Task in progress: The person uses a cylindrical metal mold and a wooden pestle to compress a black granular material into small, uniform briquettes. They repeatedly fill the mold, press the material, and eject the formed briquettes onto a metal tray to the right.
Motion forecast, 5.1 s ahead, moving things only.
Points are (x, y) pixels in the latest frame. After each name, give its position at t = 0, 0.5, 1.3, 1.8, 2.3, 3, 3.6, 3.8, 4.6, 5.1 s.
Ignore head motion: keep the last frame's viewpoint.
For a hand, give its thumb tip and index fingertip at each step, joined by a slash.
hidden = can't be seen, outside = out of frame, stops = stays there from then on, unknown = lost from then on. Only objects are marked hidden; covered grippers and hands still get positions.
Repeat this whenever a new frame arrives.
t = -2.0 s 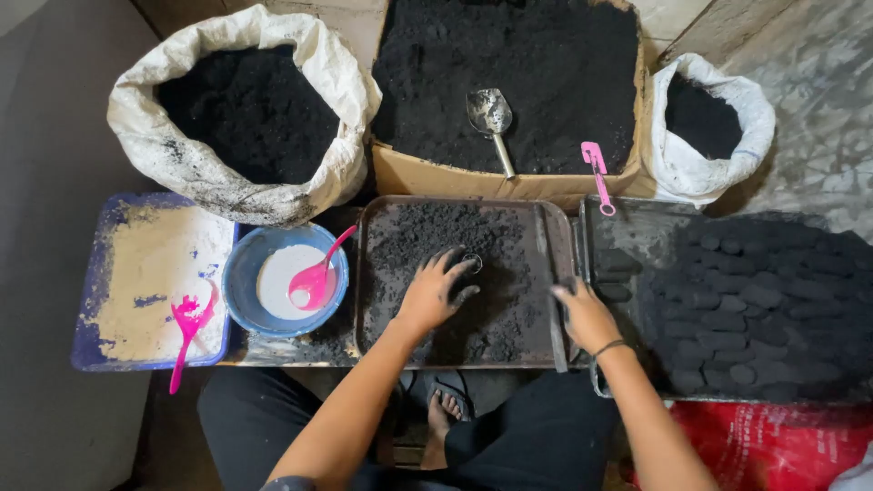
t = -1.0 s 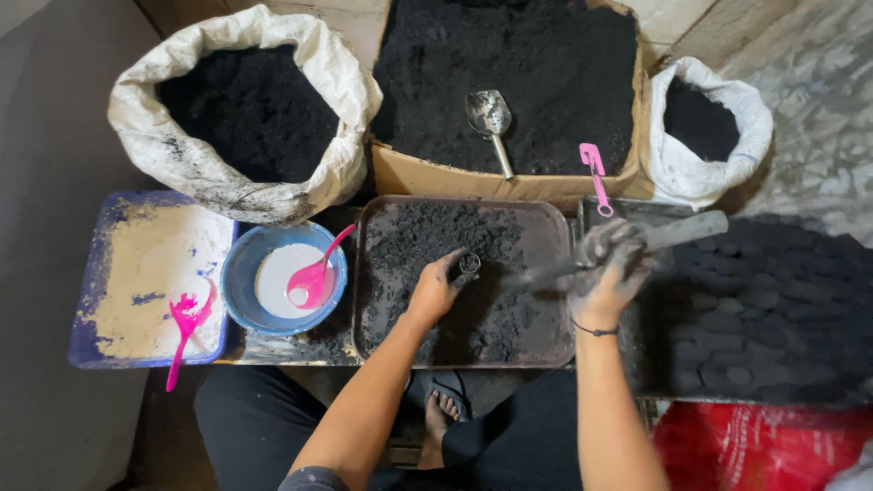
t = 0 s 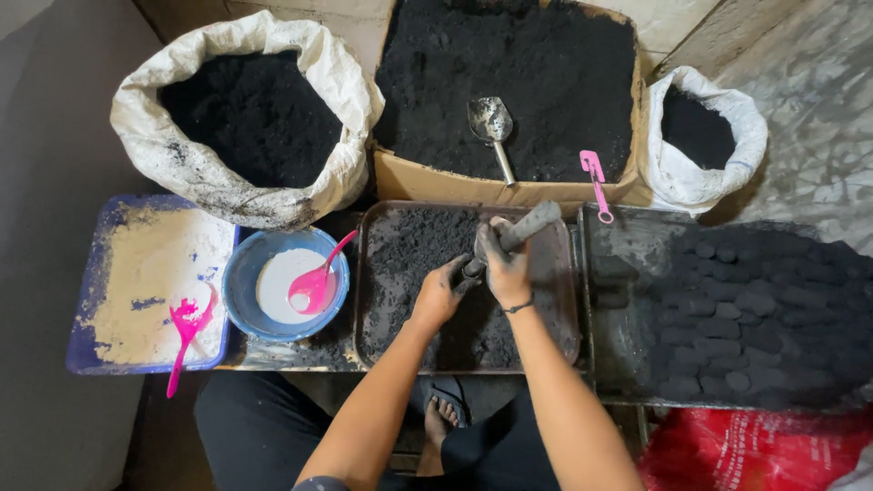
gray wooden pestle: (510, 239) (509, 241) (503, 243) (543, 230) (503, 275) (481, 252) (529, 238) (516, 246) (508, 241) (520, 246)
right hand: (486, 225)/(489, 233) (478, 224)/(481, 251) (476, 230)/(483, 248) (506, 208)/(510, 235) (474, 252)/(481, 277) (456, 235)/(466, 260) (491, 227)/(500, 250) (481, 232)/(486, 256) (495, 213)/(498, 245) (511, 222)/(508, 252)

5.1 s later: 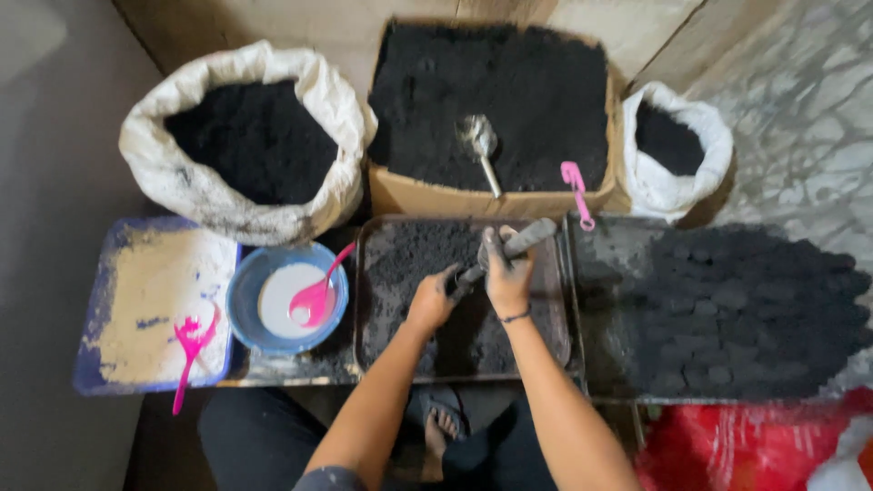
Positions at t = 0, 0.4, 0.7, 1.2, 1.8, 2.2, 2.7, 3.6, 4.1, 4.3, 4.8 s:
gray wooden pestle: (507, 250) (510, 238) (510, 239) (475, 239) (496, 243) (488, 251) (487, 252) (497, 265) (474, 267) (477, 261) (490, 263)
right hand: (498, 228)/(497, 255) (492, 214)/(497, 246) (493, 217)/(495, 248) (453, 226)/(465, 234) (476, 218)/(481, 242) (467, 235)/(472, 261) (466, 236)/(472, 262) (479, 242)/(481, 272) (454, 245)/(464, 276) (457, 244)/(475, 272) (474, 242)/(478, 266)

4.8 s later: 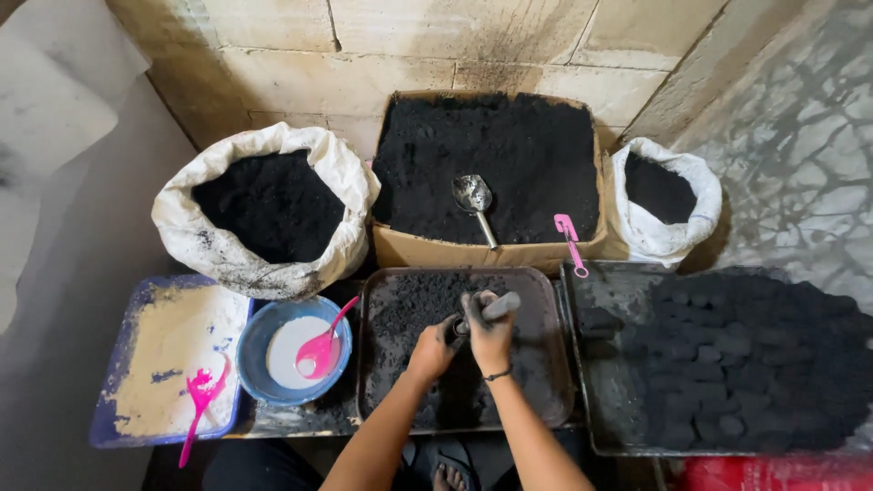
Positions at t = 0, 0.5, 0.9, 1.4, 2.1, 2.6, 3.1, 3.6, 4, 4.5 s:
gray wooden pestle: (487, 314) (497, 338) (485, 325) (475, 316) (487, 323) (484, 335) (470, 326) (473, 327) (494, 313) (477, 312)
right hand: (470, 294)/(475, 317) (481, 312)/(482, 338) (467, 305)/(469, 330) (455, 299)/(467, 326) (467, 300)/(472, 331) (462, 314)/(472, 342) (445, 308)/(456, 331) (451, 312)/(461, 331) (474, 296)/(486, 319) (458, 298)/(472, 321)

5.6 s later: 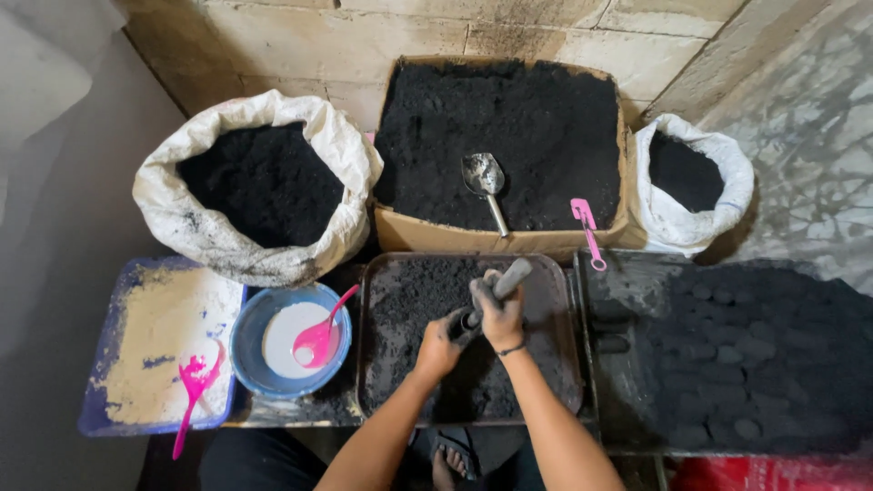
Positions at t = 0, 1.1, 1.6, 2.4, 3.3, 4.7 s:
gray wooden pestle: (496, 292) (508, 290) (505, 292) (514, 306) (481, 312) (495, 329)
right hand: (478, 279)/(485, 302) (489, 276)/(498, 299) (484, 279)/(492, 299) (501, 284)/(509, 306) (461, 296)/(478, 322) (475, 310)/(487, 337)

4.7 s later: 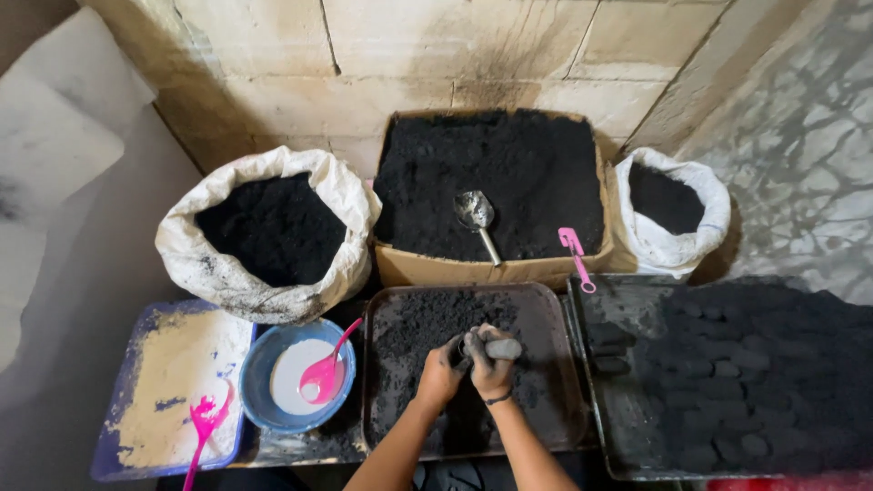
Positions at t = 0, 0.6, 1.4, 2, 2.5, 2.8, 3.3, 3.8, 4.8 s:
gray wooden pestle: (491, 349) (473, 342) (468, 371) (456, 341) (459, 348) (484, 345) (470, 327) (463, 326) (490, 309)
left hand: (470, 351)/(472, 335) (459, 350)/(457, 361) (460, 365)/(458, 363) (459, 365)/(452, 376) (458, 370)/(459, 367) (467, 363)/(467, 348) (472, 362)/(467, 342) (461, 359)/(458, 365) (475, 354)/(473, 342)
right hand: (471, 332)/(484, 358) (451, 327)/(468, 351) (441, 356)/(454, 376) (436, 331)/(448, 353) (437, 337)/(447, 359) (460, 330)/(477, 354) (450, 320)/(468, 340) (443, 317)/(469, 339) (470, 294)/(488, 316)

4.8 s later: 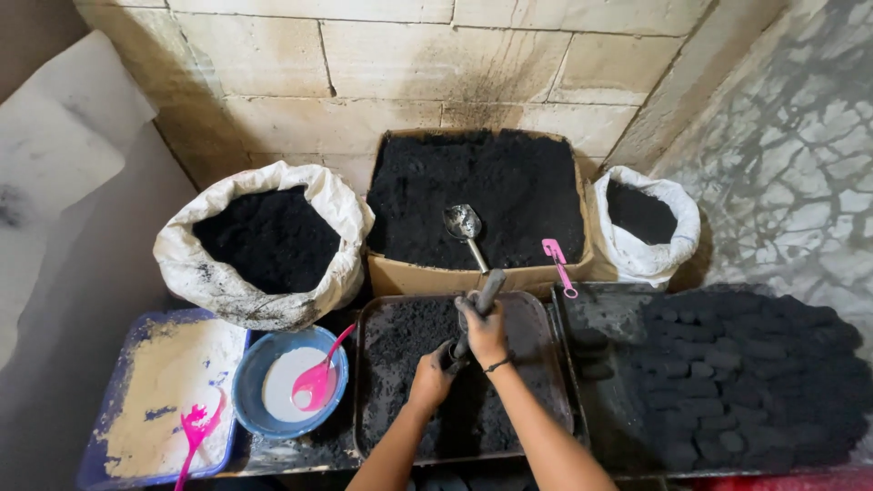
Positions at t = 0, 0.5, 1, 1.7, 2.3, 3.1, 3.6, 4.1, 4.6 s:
gray wooden pestle: (479, 312) (486, 315) (469, 313) (503, 311) (487, 325) (489, 328) (471, 353) (469, 340) (495, 327)
right hand: (459, 298)/(476, 318) (466, 305)/(481, 322) (448, 305)/(464, 327) (487, 291)/(497, 312) (467, 312)/(476, 334) (468, 315)/(479, 337) (448, 337)/(465, 361) (447, 327)/(458, 347) (474, 313)/(484, 332)

